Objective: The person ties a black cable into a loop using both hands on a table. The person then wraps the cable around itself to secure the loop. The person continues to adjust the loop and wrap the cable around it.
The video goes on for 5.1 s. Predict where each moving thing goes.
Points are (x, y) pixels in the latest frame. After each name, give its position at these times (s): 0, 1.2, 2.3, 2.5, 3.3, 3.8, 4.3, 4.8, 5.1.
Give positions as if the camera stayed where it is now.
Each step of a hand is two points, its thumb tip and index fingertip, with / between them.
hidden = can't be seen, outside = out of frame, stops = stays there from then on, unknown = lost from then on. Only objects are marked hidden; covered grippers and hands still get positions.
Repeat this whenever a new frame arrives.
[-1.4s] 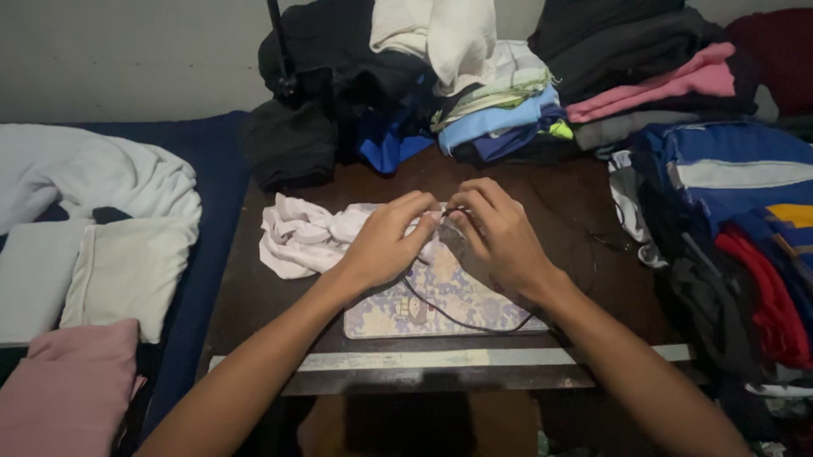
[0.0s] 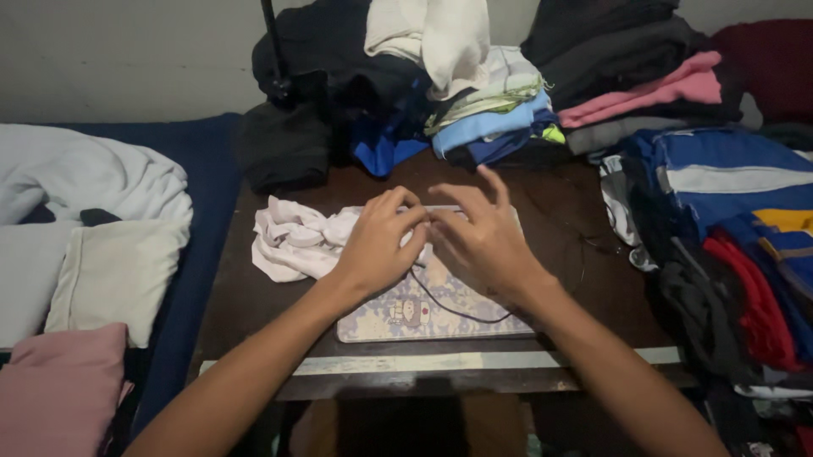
black USB cable: (473, 317) (484, 287) (455, 272) (480, 256) (442, 218) (444, 217) (459, 208) (456, 213) (443, 263)
right hand: (436, 239)/(435, 219) (474, 213)/(480, 203) (445, 239)/(442, 233) (478, 208)/(481, 199) (459, 238)/(460, 218) (461, 235)/(463, 219) (485, 212)/(481, 202) (477, 207)/(480, 200) (447, 238)/(440, 227)

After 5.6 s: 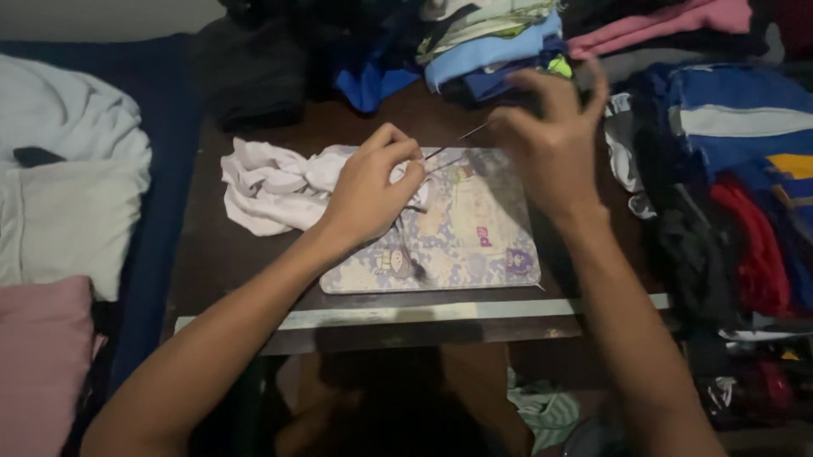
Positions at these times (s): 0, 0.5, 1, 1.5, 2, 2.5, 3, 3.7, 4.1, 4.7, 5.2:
black USB cable: (464, 136) (434, 156) (434, 152) (449, 149) (452, 164) (431, 163) (516, 189) (426, 200) (437, 197) (468, 193) (500, 186)
pale pink cloth: (292, 187) (287, 183) (289, 185) (293, 188) (297, 188) (303, 190) (293, 187) (277, 188) (290, 184) (308, 190) (322, 188)
left hand: (420, 167)/(417, 166) (421, 174)/(419, 170) (418, 177)/(417, 176) (427, 166)/(426, 163) (405, 139)/(415, 142) (391, 136)/(395, 131) (432, 164)/(436, 165) (409, 151)/(414, 150) (423, 161)/(435, 138) (439, 168)/(436, 159) (443, 169)/(437, 176)
right hand: (500, 129)/(498, 125) (452, 163)/(449, 152) (452, 164)/(440, 105) (463, 152)/(466, 142) (467, 150)/(465, 137) (432, 176)/(421, 195) (421, 190)/(414, 189) (437, 156)/(440, 146) (450, 150)/(454, 139) (488, 131)/(486, 125) (518, 125)/(523, 100)

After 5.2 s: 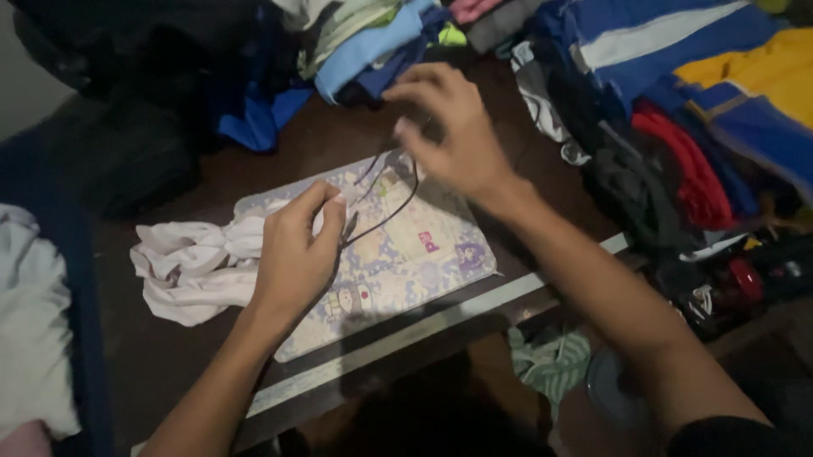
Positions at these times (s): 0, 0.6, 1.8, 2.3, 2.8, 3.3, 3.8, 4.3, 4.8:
black USB cable: (404, 197) (362, 222) (345, 176) (355, 186) (357, 184) (370, 158) (371, 159) (376, 166) (378, 165)
pale pink cloth: (216, 267) (213, 265) (194, 266) (200, 271) (205, 270) (187, 268) (192, 265) stops
left hand: (340, 200)/(339, 207) (335, 200)/(337, 207) (328, 214)/(333, 216) stops
right hand: (399, 132)/(394, 105) (370, 186)/(357, 165) (367, 201)/(342, 181) (385, 180)/(354, 149) (367, 219)/(337, 189) (410, 109)/(406, 91) (418, 111)/(415, 88) (409, 129)/(396, 110) (407, 137)/(385, 112)

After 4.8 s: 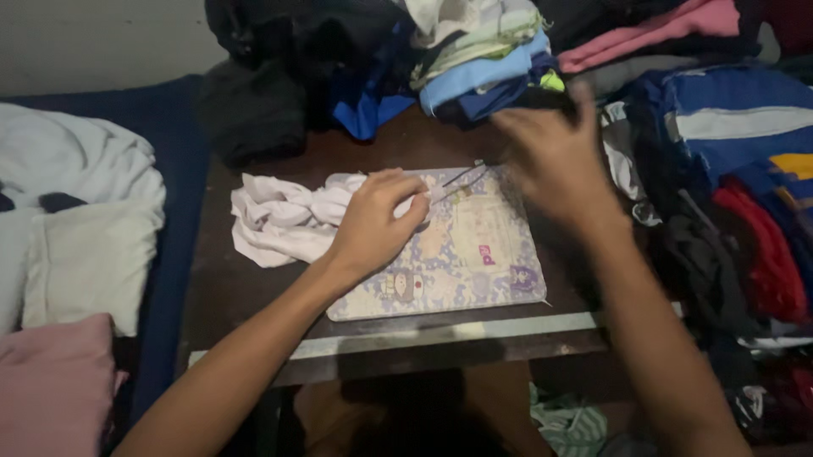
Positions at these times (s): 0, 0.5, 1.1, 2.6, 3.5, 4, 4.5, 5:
black USB cable: (476, 174) (462, 173) (454, 175) (449, 187) (465, 256) (472, 261) (472, 251) (459, 238)
left hand: (422, 200)/(420, 194) (416, 186)/(416, 180) (413, 179)/(416, 177) (413, 172)/(420, 182) (421, 187)/(425, 198) (429, 199)/(434, 213) (429, 201)/(433, 212) (427, 198)/(431, 205)
right hand: (509, 156)/(496, 129) (511, 151)/(504, 137) (489, 160)/(478, 140) (452, 182)/(454, 141) (468, 166)/(459, 149) (490, 164)/(477, 133) (484, 159)/(469, 150) (477, 168)/(447, 162)

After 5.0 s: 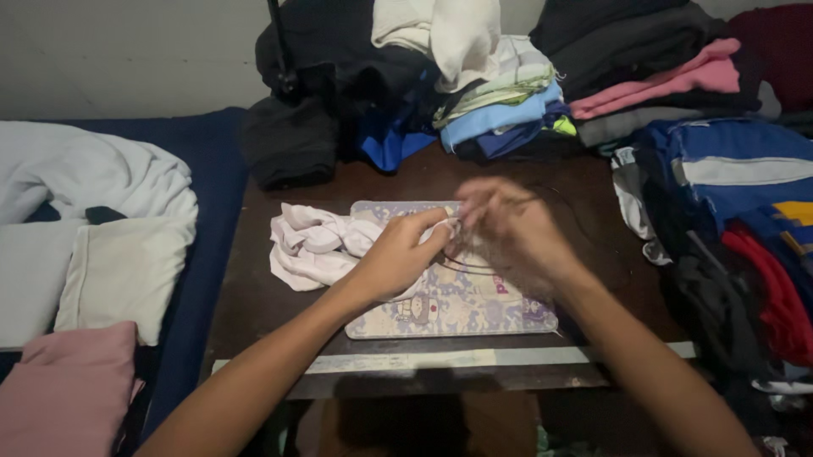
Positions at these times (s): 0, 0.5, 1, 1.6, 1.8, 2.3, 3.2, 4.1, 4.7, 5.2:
black USB cable: (476, 267) (484, 237) (494, 223) (487, 275) (486, 271) (509, 223) (496, 217) (511, 231) (541, 224) (522, 237)
pale pink cloth: (333, 246) (331, 248) (333, 245) (337, 247) (336, 243) (342, 247) (350, 246) (382, 257) (387, 256) (393, 264)
left hand: (448, 228)/(451, 235) (449, 229)/(450, 244) (451, 228)/(454, 242) (454, 229)/(453, 238) (448, 224)/(456, 228) (448, 223)/(447, 238) (458, 229)/(456, 238) (456, 216)/(450, 226) (463, 217)/(461, 195) (384, 265)/(385, 240)
right hand: (497, 202)/(468, 196) (511, 180)/(500, 178) (543, 156)/(547, 148) (503, 189)/(484, 182) (483, 206)/(446, 205) (556, 154)/(544, 155) (513, 177)/(506, 179) (544, 206)/(546, 217) (627, 207)/(634, 208) (500, 256)/(505, 217)

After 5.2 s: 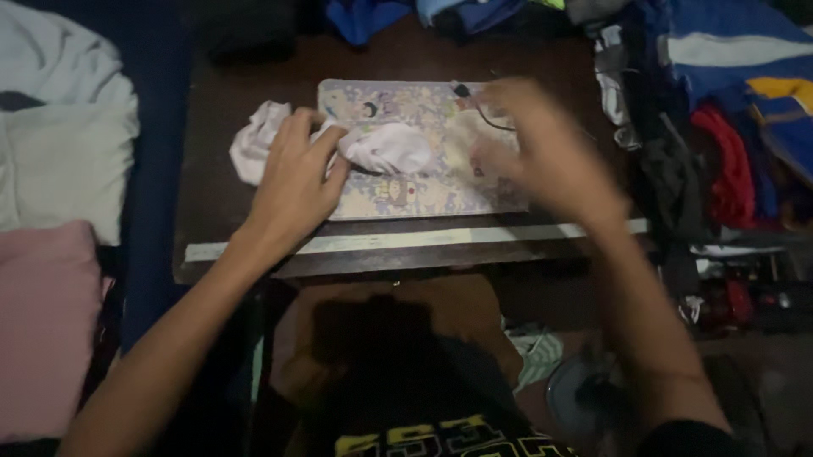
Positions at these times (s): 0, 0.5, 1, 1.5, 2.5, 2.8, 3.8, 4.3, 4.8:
black USB cable: (498, 123) (498, 123) (498, 123) (549, 127) (463, 96) (398, 43) (455, 75) (408, 71) (466, 78)
pale pink cloth: (349, 147) (434, 140) (481, 145) (405, 140) stops
left hand: (342, 161)/(342, 133) (386, 167)/(379, 122) (384, 201)/(350, 125) (385, 159)/(392, 80) (452, 166)/(469, 142) (416, 79)/outside (444, 90)/(458, 112) (403, 47)/outside (450, 94)/(450, 142)
right hand: (472, 146)/(479, 100) (504, 143)/(518, 82) (382, 196)/(365, 148) (546, 144)/(559, 135) (487, 19)/outside (444, 94)/(438, 68) (473, 63)/(474, 52) (416, 125)/(413, 106) (460, 91)/(500, 93)

